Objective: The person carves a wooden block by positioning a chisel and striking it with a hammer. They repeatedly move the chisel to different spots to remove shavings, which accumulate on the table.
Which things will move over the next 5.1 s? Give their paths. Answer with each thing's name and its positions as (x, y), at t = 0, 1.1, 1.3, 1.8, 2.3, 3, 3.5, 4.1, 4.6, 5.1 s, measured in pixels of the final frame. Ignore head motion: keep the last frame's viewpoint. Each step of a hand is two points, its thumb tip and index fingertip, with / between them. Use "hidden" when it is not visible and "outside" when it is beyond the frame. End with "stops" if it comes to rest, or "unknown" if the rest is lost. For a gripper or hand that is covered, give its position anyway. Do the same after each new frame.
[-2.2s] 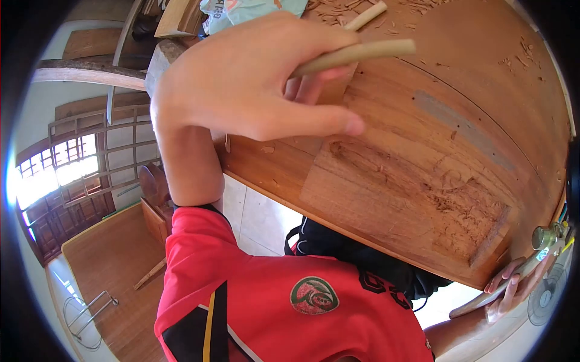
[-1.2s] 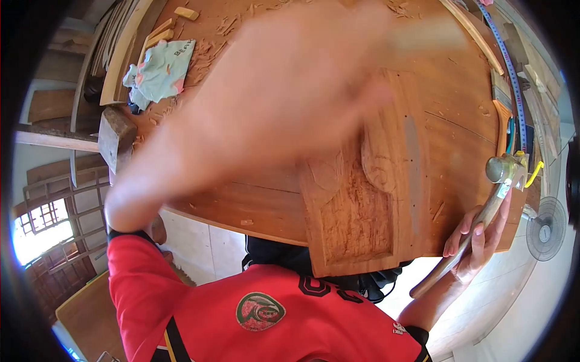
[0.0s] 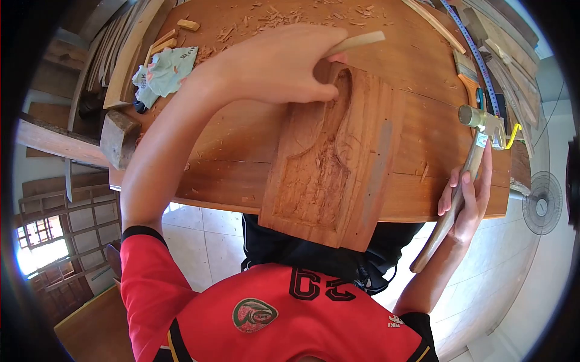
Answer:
carved wooden block: (332, 158) (310, 162) (308, 126) stops
wooden-handled flat chisel: (344, 45) (225, 104) (239, 83) (308, 109) (362, 109) (333, 103) (334, 106) (334, 107) (335, 106) (337, 102)
claw hammer with wooden handle: (463, 185) (461, 196) (429, 206) (416, 193) (446, 199) (442, 186) (449, 194) (443, 186) (439, 196) (439, 193)
left hand: (326, 83)/(331, 54) (231, 133)/(219, 119) (227, 114)/(233, 85) (305, 127)/(313, 107) (351, 143)/(357, 139) (342, 109)/(351, 96) (338, 115)/(348, 98) (337, 117)/(337, 100) (332, 120)/(328, 104) (340, 114)/(337, 97)
right hand: (467, 170)/(484, 141) (465, 191)/(482, 156) (430, 220)/(453, 169) (409, 196)/(452, 148) (459, 183)/(475, 145) (434, 180)/(467, 142) (443, 176)/(476, 142) (432, 181)/(468, 139) (430, 186)/(465, 142) (428, 181)/(466, 139)

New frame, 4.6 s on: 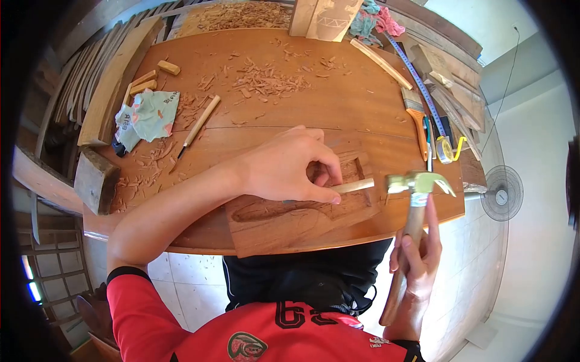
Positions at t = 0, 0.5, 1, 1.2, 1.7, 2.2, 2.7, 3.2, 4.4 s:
wooden-handled flat chisel: (333, 190) (336, 187) (331, 190) (331, 190) (327, 193) (329, 192) (332, 190) (328, 193) (321, 195)
claw hammer with wooden handle: (410, 243) (410, 240) (412, 240) (413, 238) (409, 235) (413, 233) (421, 231) (415, 231) (410, 237)
right hand: (404, 238)/(426, 199) (402, 235)/(427, 196) (406, 236)/(430, 196) (405, 234)/(428, 196) (407, 226)/(425, 188) (407, 226)/(427, 187) (413, 225)/(435, 187) (409, 226)/(430, 186) (404, 233)/(426, 195)

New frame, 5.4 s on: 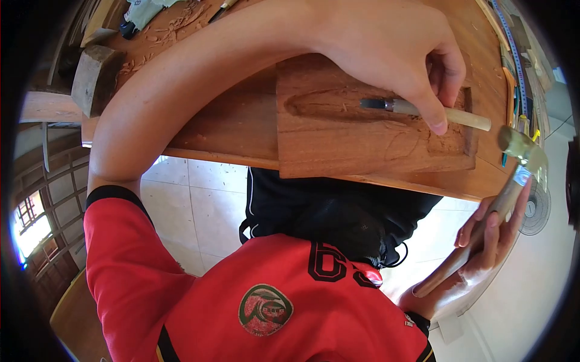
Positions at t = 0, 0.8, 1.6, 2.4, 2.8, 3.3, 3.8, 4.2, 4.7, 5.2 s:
wooden-handled flat chisel: (427, 110) (410, 111) (405, 109) (449, 106) (422, 109) (419, 115) (402, 115) (416, 120) stops
claw hammer with wooden handle: (496, 215) (476, 212) (484, 221) (480, 202) (478, 210) (491, 215) (478, 214) (484, 218) (491, 228) (486, 221)
left hand: (461, 133)/(442, 102) (429, 122)/(412, 97) (440, 128)/(417, 97) (503, 140)/(479, 105) (444, 132)/(442, 104) (435, 140)/(435, 107) (451, 148)/(444, 108) (446, 146)/(436, 120) (450, 145)/(438, 111) (436, 149)/(434, 113)
right hand: (494, 209)/(521, 179) (481, 207)/(508, 172) (488, 212)/(515, 180) (493, 201)/(516, 163) (482, 216)/(512, 170) (495, 212)/(520, 176) (485, 215)/(512, 174) (489, 216)/(515, 178) (499, 222)/(522, 186) (493, 215)/(517, 178)

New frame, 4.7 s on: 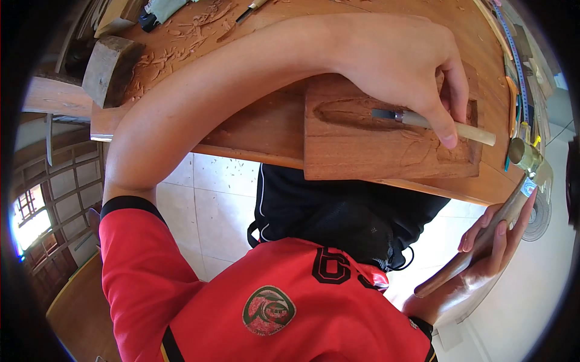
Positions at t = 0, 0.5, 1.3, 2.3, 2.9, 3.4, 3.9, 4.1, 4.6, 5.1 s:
claw hammer with wooden handle: (497, 226) (492, 220) (489, 224) (496, 220) (498, 218) (488, 215) (494, 215) (503, 217) (492, 212) (493, 210)
left hand: (465, 147)/(452, 118) (451, 150)/(448, 119) (446, 153)/(448, 125) (445, 143)/(439, 114) (441, 144)/(438, 114) (451, 143)/(445, 111) (469, 145)/(464, 112) (463, 139)/(459, 112) (462, 136)/(453, 107) (456, 136)/(450, 107)
right hand: (504, 220)/(524, 187) (499, 213)/(519, 180) (491, 220)/(515, 179) (503, 211)/(525, 176) (507, 212)/(525, 182) (500, 210)/(519, 174) (501, 213)/(521, 177) (510, 212)/(528, 178) (503, 210)/(522, 175) (499, 204)/(515, 169)

